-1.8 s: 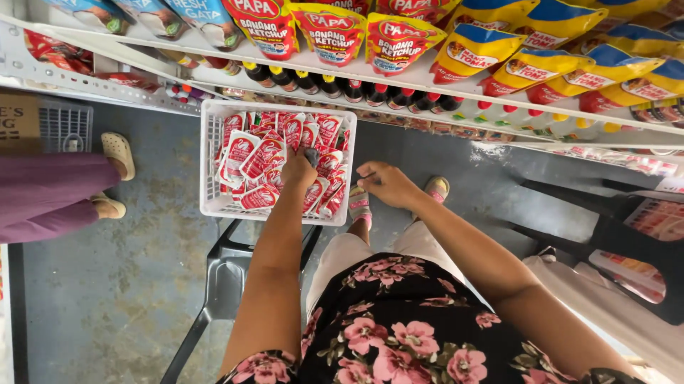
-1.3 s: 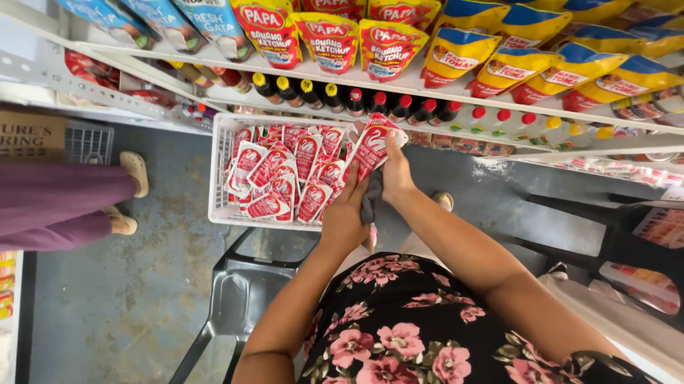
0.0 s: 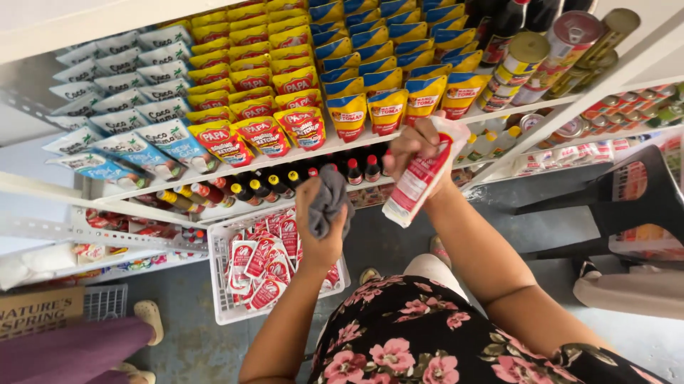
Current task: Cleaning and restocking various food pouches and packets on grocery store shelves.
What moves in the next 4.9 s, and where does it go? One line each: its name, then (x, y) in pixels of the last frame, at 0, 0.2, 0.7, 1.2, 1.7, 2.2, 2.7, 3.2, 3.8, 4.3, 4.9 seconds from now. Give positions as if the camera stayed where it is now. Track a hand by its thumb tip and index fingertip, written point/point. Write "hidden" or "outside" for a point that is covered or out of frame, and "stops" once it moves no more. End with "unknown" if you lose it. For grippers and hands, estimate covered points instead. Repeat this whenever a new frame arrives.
gray cleaning cloth: (327, 201) (370, 181) (436, 190) (367, 170) (376, 93) (377, 14) outside outside outside outside outside
red and white soy sauce pouch: (424, 171) (412, 192) (474, 148) (422, 121) (437, 119) (502, 16) hidden outside outside outside outside
left hand: (348, 207)/(335, 182) (386, 184)/(365, 146) (453, 211)/(440, 157) (380, 184)/(377, 154) (394, 109)/(395, 76) (397, 35)/outside outside outside outside outside outside
right hand: (440, 116)/(433, 145) (425, 122)/(399, 119) (476, 110)/(452, 77) (468, 82)/(420, 89) (459, 77)/(423, 85) (434, 83)/(436, 29) outside outside outside outside outside

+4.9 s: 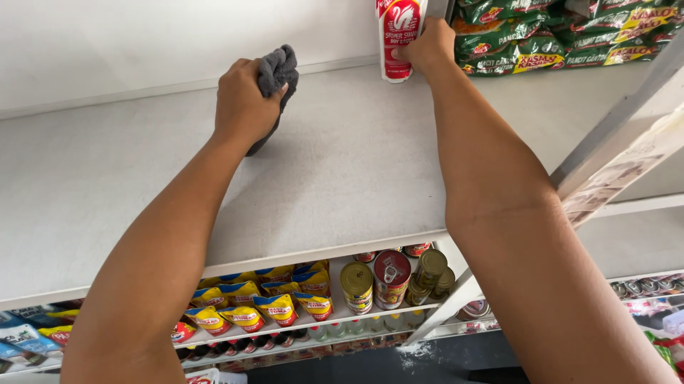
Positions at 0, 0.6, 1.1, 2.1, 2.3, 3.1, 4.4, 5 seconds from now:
gray cleaning cloth: (277, 77) (273, 81) (151, 125) outside outside outside outside outside
red and white soy sauce pouch: (400, 34) (390, 36) (317, 81) hidden hidden hidden hidden hidden
red and white soy sauce pouch: hidden hidden hidden hidden hidden hidden (155, 348) outside
left hand: (285, 86)/(273, 73) (280, 89)/(268, 76) (140, 135)/(124, 102) outside outside outside outside outside
right hand: (394, 54)/(412, 33) (382, 66)/(436, 26) unknown

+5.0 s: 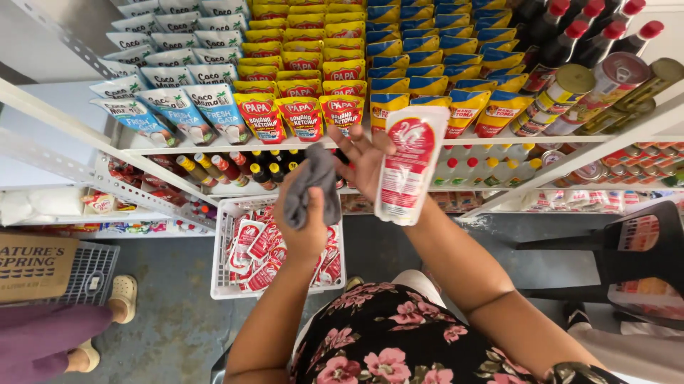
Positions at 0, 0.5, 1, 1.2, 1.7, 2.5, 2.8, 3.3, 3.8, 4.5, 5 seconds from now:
gray cleaning cloth: (313, 185) (419, 162) (394, 219) (350, 210) (303, 140) (357, 95) (390, 55) outside outside outside outside
red and white soy sauce pouch: (410, 163) (431, 143) (436, 142) (452, 126) (375, 137) (405, 130) (435, 99) (609, 14) outside outside outside
left hand: (316, 186)/(310, 166) (424, 187)/(428, 146) (391, 232)/(399, 208) (360, 220)/(358, 200) (321, 143)/(304, 117) (385, 92)/(377, 74) (424, 55)/(416, 35) outside outside outside outside
right hand: (400, 142)/(396, 158) (401, 118)/(367, 94) (428, 125)/(419, 137) (448, 96)/(434, 113) (406, 93)/(395, 100) (463, 84)/(426, 94) (458, 105)/(450, 79) (581, 52)/(619, 12) outside outside outside

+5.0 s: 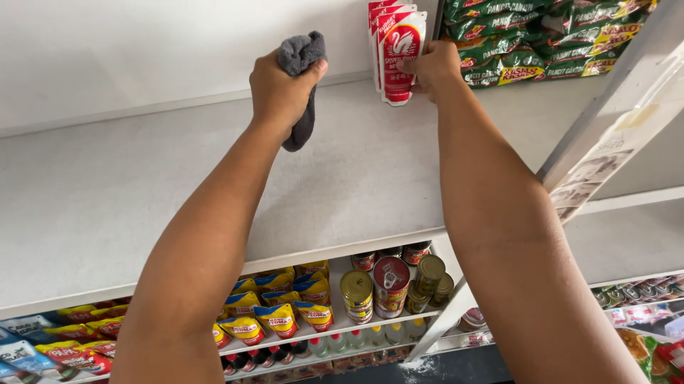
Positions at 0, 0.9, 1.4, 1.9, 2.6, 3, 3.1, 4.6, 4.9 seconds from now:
gray cleaning cloth: (301, 69) (298, 76) (296, 76) (192, 185) outside outside outside outside outside
red and white soy sauce pouch: (401, 58) (397, 58) (395, 55) (365, 127) hidden hidden hidden hidden hidden
red and white soy sauce pouch: hidden hidden hidden hidden hidden hidden hidden outside (141, 363)
left hand: (325, 62)/(313, 71) (321, 72)/(310, 79) (322, 72)/(310, 80) (237, 187)/(205, 174) outside outside outside outside/(83, 379) outside
right hand: (397, 63)/(406, 56) (395, 65)/(408, 62) (391, 61)/(409, 57) (242, 177)/(243, 136) outside outside outside (170, 357)/(154, 363) (161, 355)/(144, 358)

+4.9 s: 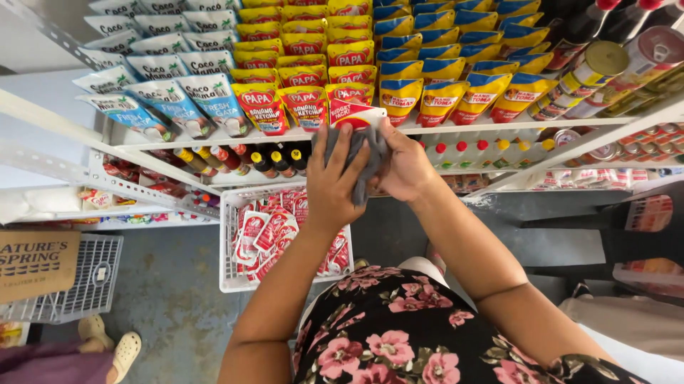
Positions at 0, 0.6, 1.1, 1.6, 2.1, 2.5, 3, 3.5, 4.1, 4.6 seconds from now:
gray cleaning cloth: (361, 160) (334, 190) (438, 168) (369, 197) (376, 105) (377, 101) (422, 50) outside outside outside
red and white soy sauce pouch: (358, 128) (438, 149) (455, 134) (410, 120) (415, 112) (429, 107) (471, 59) outside outside outside
left hand: (377, 176)/(368, 146) (350, 202)/(340, 175) (443, 202)/(463, 159) (373, 214)/(375, 186) (387, 110)/(382, 81) (387, 96)/(389, 70) (424, 43)/(424, 9) outside outside outside
right hand: (387, 122)/(362, 124) (449, 105)/(429, 92) (439, 105)/(410, 65) (456, 72)/(415, 79) (451, 62)/(413, 64) (472, 61)/(424, 67) (430, 107)/(445, 60) (596, 49)/outside outside outside

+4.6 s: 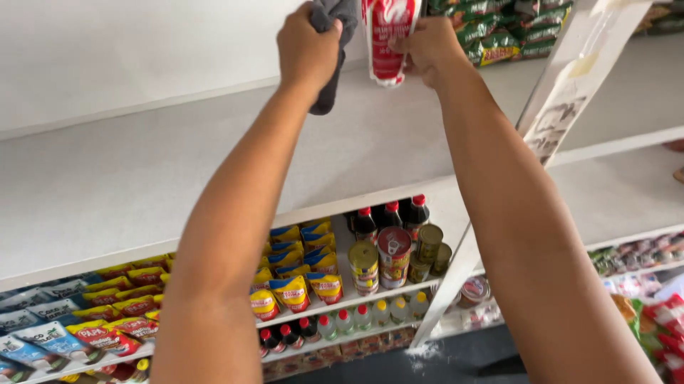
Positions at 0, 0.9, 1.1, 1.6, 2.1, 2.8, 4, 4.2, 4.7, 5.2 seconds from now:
gray cleaning cloth: (333, 37) (330, 27) (326, 29) (318, 31) (237, 109) (129, 376) outside outside (95, 379) (167, 361)
red and white soy sauce pouch: (390, 37) (405, 24) (406, 24) (397, 24) (336, 43) hidden hidden hidden hidden hidden
red and white soy sauce pouch: hidden hidden hidden hidden hidden hidden outside outside (192, 371) (179, 336)
left hand: (339, 24)/(329, 21) (333, 21)/(320, 15) (330, 24)/(319, 20) (324, 28)/(313, 25) (239, 108)/(229, 99) (145, 376)/(135, 359) outside outside (113, 377)/(88, 363) (187, 379)/(171, 353)
right hand: (389, 45)/(391, 38) (405, 35)/(408, 28) (404, 35)/(410, 30) (392, 41)/outside (310, 62)/(324, 35) (199, 352)/(186, 331) outside outside/(218, 383) (196, 357)/(189, 357) (228, 317)/(179, 337)

